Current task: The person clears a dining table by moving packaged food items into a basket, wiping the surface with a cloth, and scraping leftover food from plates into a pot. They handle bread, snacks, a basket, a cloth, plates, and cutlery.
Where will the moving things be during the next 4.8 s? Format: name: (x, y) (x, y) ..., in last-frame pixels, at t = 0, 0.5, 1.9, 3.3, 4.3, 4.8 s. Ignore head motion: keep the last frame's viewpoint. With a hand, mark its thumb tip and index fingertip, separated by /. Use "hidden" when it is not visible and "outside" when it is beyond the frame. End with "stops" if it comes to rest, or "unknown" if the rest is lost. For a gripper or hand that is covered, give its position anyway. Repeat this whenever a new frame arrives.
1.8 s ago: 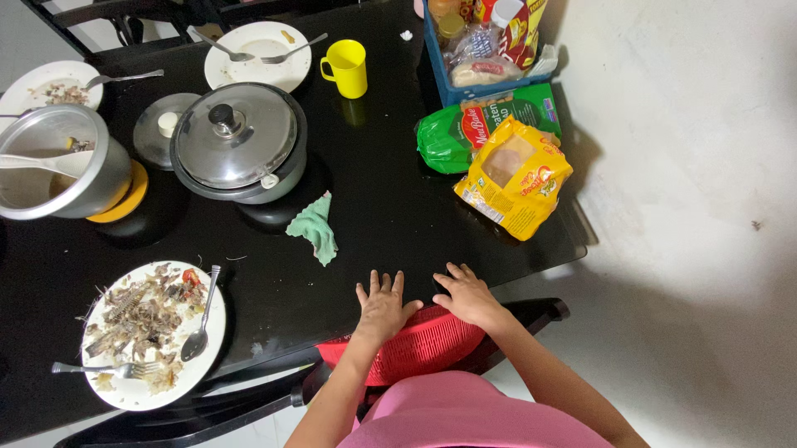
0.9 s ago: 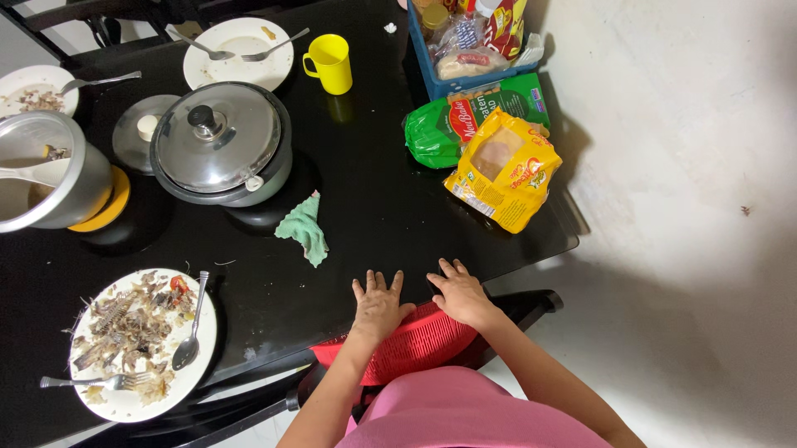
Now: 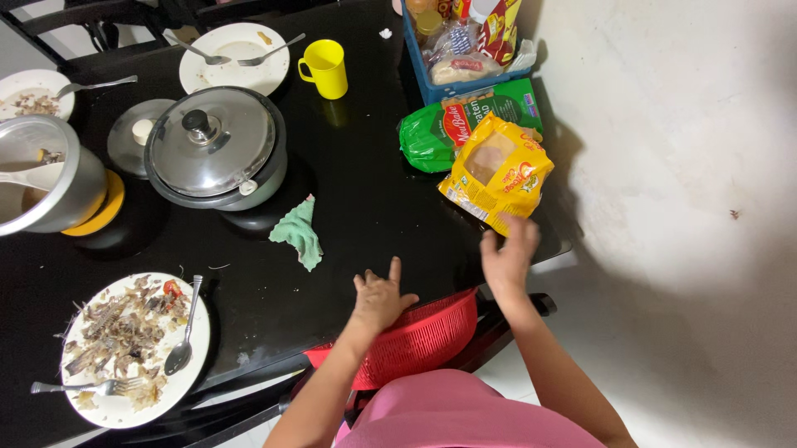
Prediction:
yellow snack bag: (497, 173) (483, 184) (474, 246) (334, 239) (359, 209) (359, 209)
small wrapped snack packet: hidden hidden hidden (457, 210) (521, 202) (521, 202)
clear bag with blue checkered print: (453, 40) (453, 40) (453, 40) (453, 40) (464, 36) (475, 19)
left hand: (418, 299)/(393, 257) (420, 255)/(387, 221) (435, 261)/(439, 251) (325, 257)/(278, 254) (471, 238)/(460, 220) (459, 218)/(450, 202)
right hand: (489, 233)/(503, 213) (491, 208)/(507, 177) (477, 267)/(477, 267) (450, 230)/(465, 190) (473, 41)/(478, 11) (487, 16)/(486, 13)

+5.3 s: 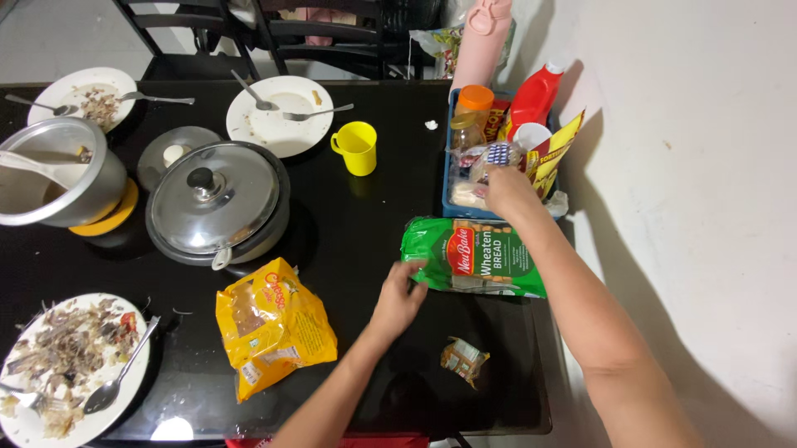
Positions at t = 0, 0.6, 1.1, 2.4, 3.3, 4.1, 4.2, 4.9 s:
green bag of wheaten bread: (472, 256) (482, 257) (467, 268) (273, 350) stops
blue plastic basket: (501, 159) (501, 159) (501, 159) (497, 171) (470, 232) (474, 246) stops
clear bag of white bread with red print: (468, 194) (468, 194) (468, 194) (468, 194) (468, 194) (468, 194) (468, 194) (450, 284)
clear bag with blue checkered print: (491, 159) (488, 165) (488, 165) (488, 165) (488, 165) (461, 255) (460, 259) (458, 277)
left hand: (425, 284)/(423, 264) (432, 216)/(421, 198) (431, 241)/(431, 240) (327, 412)/(325, 391) (426, 323)/(409, 282) (440, 287)/(437, 265) (441, 280)/(439, 267) (428, 275)/(439, 258)
right hand: (482, 191)/(489, 179) (544, 240)/(565, 229) (520, 267)/(519, 254) (485, 230)/(491, 209) (465, 310)/(473, 303) (477, 272)/(470, 270) (477, 267)/(470, 263) (451, 288)/(455, 284)

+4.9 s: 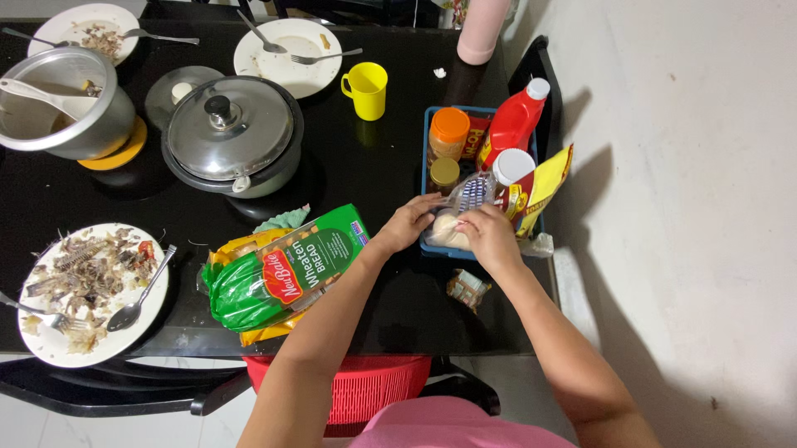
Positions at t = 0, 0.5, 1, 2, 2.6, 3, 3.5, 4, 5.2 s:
small wrapped snack packet: (468, 289) (468, 289) (468, 289) (468, 289) hidden hidden hidden hidden (481, 278)
clear bag of white bread with red print: (451, 229) (440, 251) (402, 316) (416, 308) stops
clear bag with blue checkered print: (470, 195) (470, 195) (470, 195) (448, 200) (420, 272) (410, 282) (402, 304) (417, 318) (406, 321)
left hand: (431, 218)/(441, 202) (393, 252)/(409, 241) (388, 320)/(380, 296) (387, 254)/(383, 232) (380, 264)/(404, 260) (379, 298)/(376, 270) (380, 318)/(364, 285) (425, 342)/(393, 274) (372, 322)/(378, 277)
right hand: (453, 225)/(457, 222) (472, 262)/(470, 250) (427, 344)/(421, 349) (475, 196)/(466, 192) (463, 296)/(462, 272) (426, 313)/(436, 257) (405, 327)/(410, 276) (412, 323)/(407, 271) (479, 301)/(485, 261)

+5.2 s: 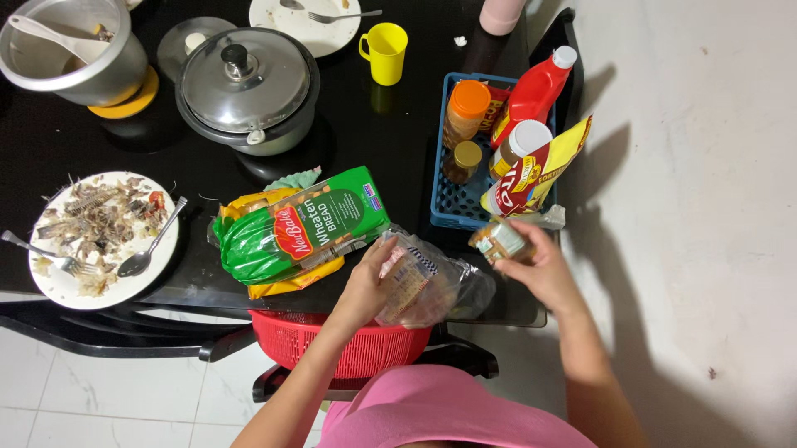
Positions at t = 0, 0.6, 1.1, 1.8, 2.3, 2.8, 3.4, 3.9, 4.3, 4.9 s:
clear bag with blue checkered print: (420, 280) (413, 288) (420, 281) (488, 159) (504, 175) (508, 170) (488, 159) (488, 159) (488, 159) (488, 173)
jar with orange lid: (466, 109) (466, 109) (466, 109) (466, 109) (466, 109) (466, 109) (466, 109) (476, 99) (503, 132) (494, 154)
small dark jar with gold lid: (463, 161) (463, 161) (463, 161) (463, 161) (463, 161) (463, 161) (467, 154) (466, 155) (540, 86) (464, 122)
brown and yellow pouch: (537, 172) (537, 172) (537, 172) (537, 172) (537, 172) (559, 153) (556, 161) stops
left hand: (386, 279)/(394, 235) (430, 355)/(404, 261) (393, 290)/(386, 285) (466, 149)/(463, 127) (466, 182)/(484, 149) (508, 216)/(503, 162) (463, 171)/(464, 156) (480, 116)/(475, 65) (508, 151)/(492, 97) (513, 196)/(482, 154)
right hand: (495, 264)/(503, 224) (416, 285)/(403, 254) (450, 302)/(442, 230) (497, 157)/(478, 150) (550, 141)/(613, 88) (559, 169)/(575, 128) (476, 152)/(469, 133) (476, 158)/(481, 135) (541, 107)/(551, 58) (469, 142)/(462, 111)

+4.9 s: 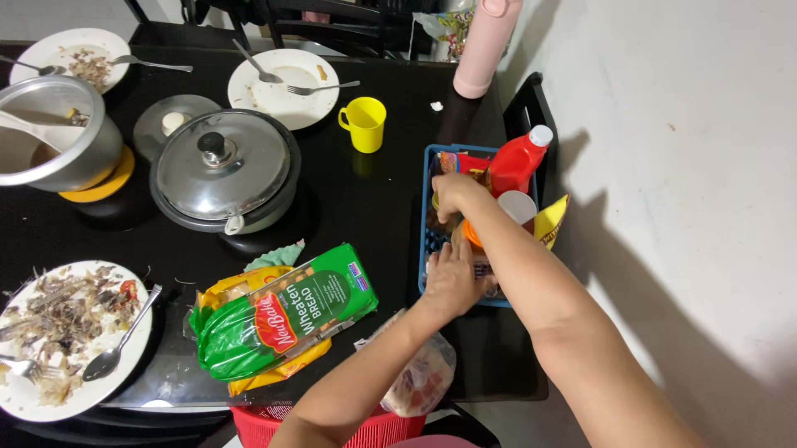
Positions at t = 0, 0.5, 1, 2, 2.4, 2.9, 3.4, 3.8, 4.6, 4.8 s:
green bag of wheaten bread: (284, 312) (284, 312) (284, 312) (289, 312) (282, 316) (291, 311) (303, 316) (356, 275) (469, 175) (468, 172)
clear bag of white bread with red print: (417, 373) (417, 373) (417, 373) (396, 376) (396, 368) (403, 356) (399, 353) (407, 354) stops
small dark jar with gold lid: (441, 199) (453, 203) (464, 206) (464, 206) (464, 206) (464, 206) (464, 206) (464, 206) hidden hidden
red snack packet: (463, 165) (464, 171) (446, 174) (450, 186) (450, 186) (450, 186) (450, 186) (450, 186) hidden hidden
left hand: (494, 281)/(459, 237) (498, 293)/(470, 245) (389, 307)/(373, 274) (209, 361)/(217, 360) (218, 377)/(180, 378) (210, 349)/(229, 338) (240, 337)/(241, 319) (355, 241)/(344, 241) (425, 250)/(417, 192) (422, 229)/(425, 184)
right hand: (446, 221)/(438, 188) (465, 216)/(465, 196) (454, 176)/(450, 164) (385, 341)/(390, 306) (410, 375)/(444, 333) (428, 364)/(430, 354) (423, 364)/(430, 347) (413, 320)/(377, 328) (513, 139)/(491, 129) (492, 135)/(496, 123)

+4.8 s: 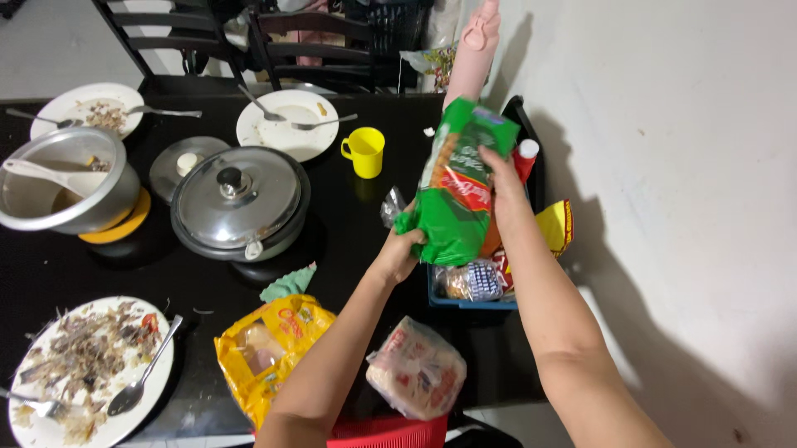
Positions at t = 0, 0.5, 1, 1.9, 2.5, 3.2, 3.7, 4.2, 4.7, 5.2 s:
yellow snack bag: (273, 356) (273, 356) (273, 356) (273, 356) (273, 356) (295, 348) (225, 351) (206, 436) (287, 383) (313, 367)
green bag of wheaten bread: (462, 184) (434, 183) (492, 203) (476, 219) (483, 195) (496, 167) stops
blue plastic basket: (483, 243) (483, 243) (483, 243) (483, 243) (492, 194) (488, 182) stops
light green cloth: (289, 284) (289, 284) (289, 284) (289, 284) (289, 284) (289, 284) (289, 284) (281, 309) (488, 260) (425, 189)
left hand: (424, 239)/(424, 197) (387, 209)/(407, 197) (474, 260)/(466, 216) (407, 236)/(400, 225) (450, 235)/(442, 217) (283, 372)/(254, 355) (188, 409)/(181, 401) outside (230, 423)/(203, 398) (268, 392)/(244, 373)
right hand: (481, 149)/(484, 139) (463, 153)/(478, 146) (510, 166)/(505, 154) (614, 232)/(628, 218) (514, 240)/(503, 236) (491, 285)/(490, 284) (374, 334)/(370, 321) (278, 309)/(273, 302) (468, 272)/(466, 259) (422, 185)/(415, 184)

